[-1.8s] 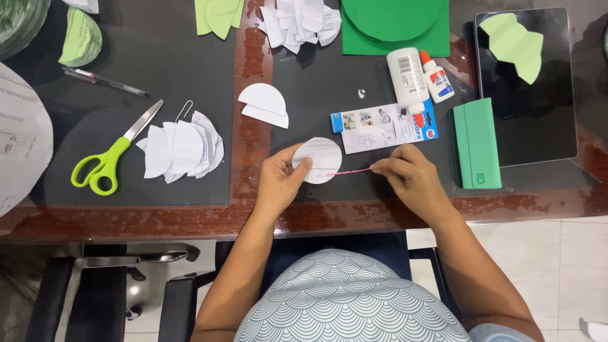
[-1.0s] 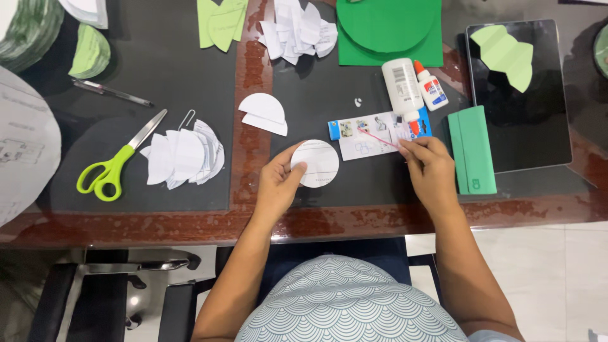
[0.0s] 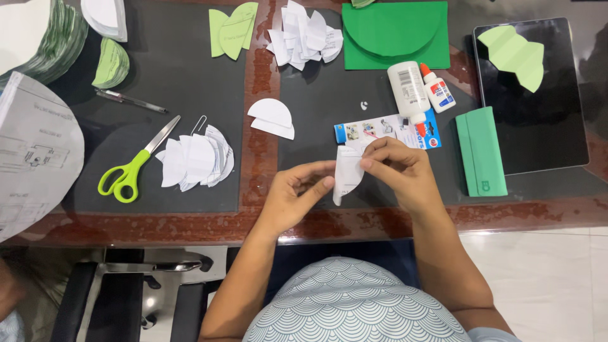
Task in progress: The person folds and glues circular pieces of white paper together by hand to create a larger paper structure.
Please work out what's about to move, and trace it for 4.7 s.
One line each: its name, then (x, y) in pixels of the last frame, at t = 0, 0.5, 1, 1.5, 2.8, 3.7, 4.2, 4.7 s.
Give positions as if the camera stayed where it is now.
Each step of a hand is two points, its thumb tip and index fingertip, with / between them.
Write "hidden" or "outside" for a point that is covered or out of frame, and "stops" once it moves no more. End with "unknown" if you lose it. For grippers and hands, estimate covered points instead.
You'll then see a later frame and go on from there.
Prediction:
white paper circle: (349, 173) (349, 172) (346, 179) (353, 189) (268, 113) (265, 109) stops
creased white paper circle: (200, 159) (200, 159) (200, 159) (200, 159) (200, 162) (279, 141) (332, 157) (330, 167)
left hand: (330, 183)/(337, 166) (336, 182)/(337, 178) (335, 186)/(331, 185) (348, 190)/(344, 189) (187, 161)/(182, 160) (296, 152)/(283, 145) (324, 169)/(322, 147) (321, 174)/(320, 156)
right hand: (366, 166)/(366, 166) (348, 187)/(345, 171) (374, 167)/(365, 163) (359, 177)/(361, 178) (283, 126)/(286, 101) (297, 155)/(295, 147) (347, 171)/(344, 161) (351, 180)/(340, 168)

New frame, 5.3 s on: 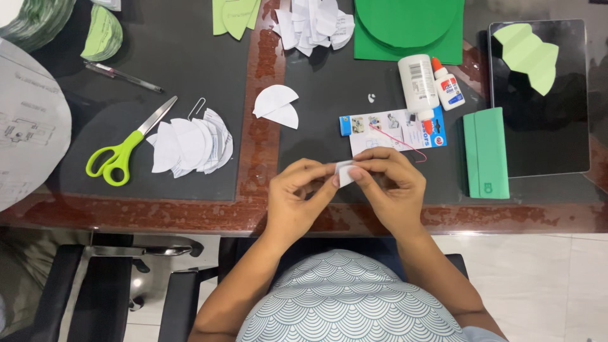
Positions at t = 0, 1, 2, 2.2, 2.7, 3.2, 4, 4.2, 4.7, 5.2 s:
creased white paper circle: (346, 173) (349, 181) (357, 189) (361, 186) (359, 189) (358, 181) (360, 176) (358, 177) (359, 180) (362, 193)
left hand: (336, 181)/(338, 167) (345, 185)/(344, 173) (352, 192)/(348, 183) (352, 191)/(350, 184) (346, 192)/(343, 186) (342, 184)/(341, 176) (346, 189)/(343, 177) (349, 192)/(345, 179) (353, 199)/(347, 187) (349, 200)/(344, 191)
right hand: (353, 172)/(356, 163) (349, 178)/(350, 171) (365, 183)/(368, 181) (370, 180)/(371, 177) (366, 181)/(366, 178) (369, 180)/(373, 175) (352, 192)/(356, 183) (352, 191)/(355, 186) (357, 197)/(357, 193) (367, 188)/(367, 170)

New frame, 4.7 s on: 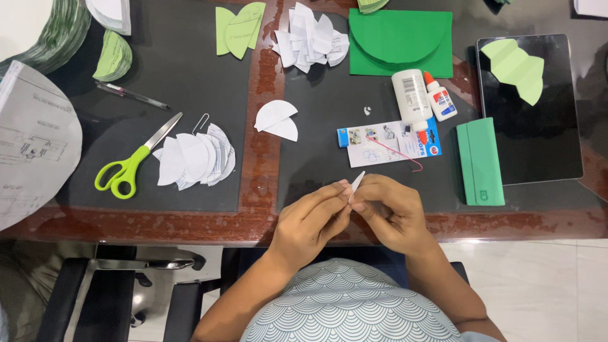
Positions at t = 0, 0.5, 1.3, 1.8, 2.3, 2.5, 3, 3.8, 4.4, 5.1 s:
creased white paper circle: (354, 186) (357, 199) (350, 201) (353, 185) (363, 186) (364, 189) (355, 197) (359, 201) stops
left hand: (351, 205)/(344, 194) (346, 206)/(342, 198) (340, 200)/(340, 197) (347, 190)/(343, 187) (359, 197)/(350, 198) (357, 196)/(351, 193) (345, 192)/(340, 192) (354, 203)/(353, 188) (357, 205)/(354, 195) (359, 202)/(356, 195)
right hand: (355, 204)/(355, 200) (364, 195)/(364, 177) (363, 192)/(362, 189) (369, 181)/(370, 175) (379, 183)/(381, 178) (382, 187)/(382, 182) (356, 198)/(357, 195) (355, 204)/(356, 198) (360, 203)/(366, 197) (362, 204)/(371, 197)

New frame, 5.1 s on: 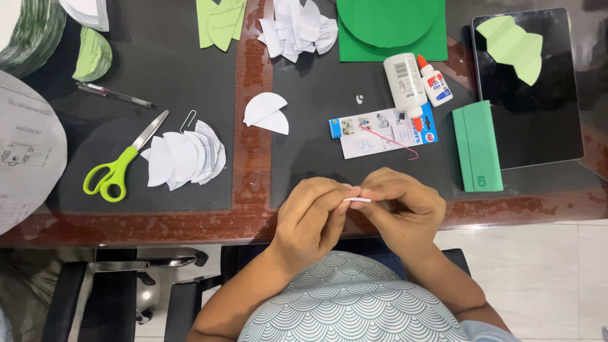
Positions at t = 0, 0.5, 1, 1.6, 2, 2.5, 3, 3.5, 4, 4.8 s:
creased white paper circle: (356, 199) (355, 209) (353, 194) (350, 187) (354, 188) (342, 192) (356, 193) stops
left hand: (351, 197)/(348, 190) (350, 203)/(347, 200) (346, 191)/(340, 187) (352, 197)/(347, 176) (343, 195)/(342, 181) (338, 193)/(339, 181) (346, 202)/(343, 186) (349, 208)/(326, 156) (344, 201)/(315, 151) (347, 201)/(321, 156)
right hand: (356, 199)/(365, 192) (350, 213)/(358, 198) (354, 198)/(356, 193) (358, 185)/(361, 181) (353, 188)/(357, 180) (350, 196)/(347, 187) (362, 207)/(363, 189) (359, 205)/(363, 191) (359, 198)/(361, 192) (360, 194)/(363, 189)

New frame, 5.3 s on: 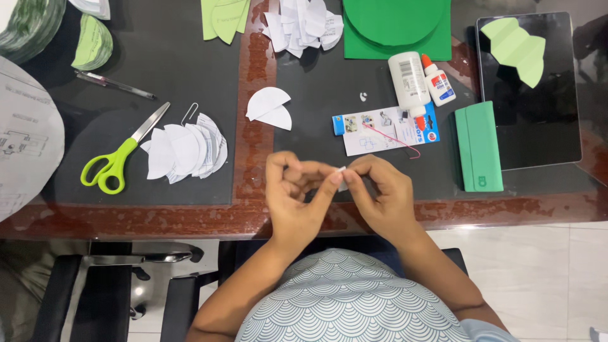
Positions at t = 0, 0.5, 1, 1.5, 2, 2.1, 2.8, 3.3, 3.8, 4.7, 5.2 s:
creased white paper circle: (342, 179) (333, 165) (333, 162) (335, 165) (339, 171) (341, 173) (351, 176) (330, 169) (346, 176) (338, 169) (340, 175)
left hand: (336, 176)/(305, 165) (325, 154)/(302, 156) (332, 167)/(332, 144) (339, 173)/(334, 157) (338, 179)/(333, 162) (339, 179)/(334, 163) (334, 173)/(339, 156) (310, 161)/(322, 157) (336, 189)/(340, 162) (342, 183)/(336, 159) (342, 188)/(329, 149)
right hand: (347, 173)/(351, 176) (337, 170)/(338, 166) (343, 175)/(338, 163) (349, 179)/(349, 170) (348, 181)/(351, 173) (349, 181)/(353, 172) (361, 179)/(367, 177) (342, 201)/(351, 191) (355, 179)/(356, 158) (351, 188)/(353, 165) (352, 190)/(352, 167)

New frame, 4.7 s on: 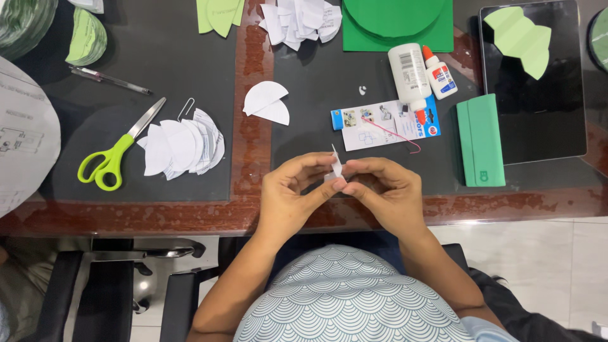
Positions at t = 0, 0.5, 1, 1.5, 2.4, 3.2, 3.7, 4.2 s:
left hand: (339, 183)/(334, 158) (340, 187)/(326, 148) (340, 186)/(326, 143) (337, 180)/(320, 138) (334, 179)/(315, 132) (340, 186)/(315, 137) (332, 170)/(330, 136) (340, 170)/(330, 136)
right hand: (349, 187)/(351, 164) (351, 189)/(350, 166) (350, 188)/(348, 164) (347, 182)/(344, 159) (343, 181)/(339, 161) (346, 178)/(343, 154) (353, 161)/(363, 152) (360, 149)/(363, 146)

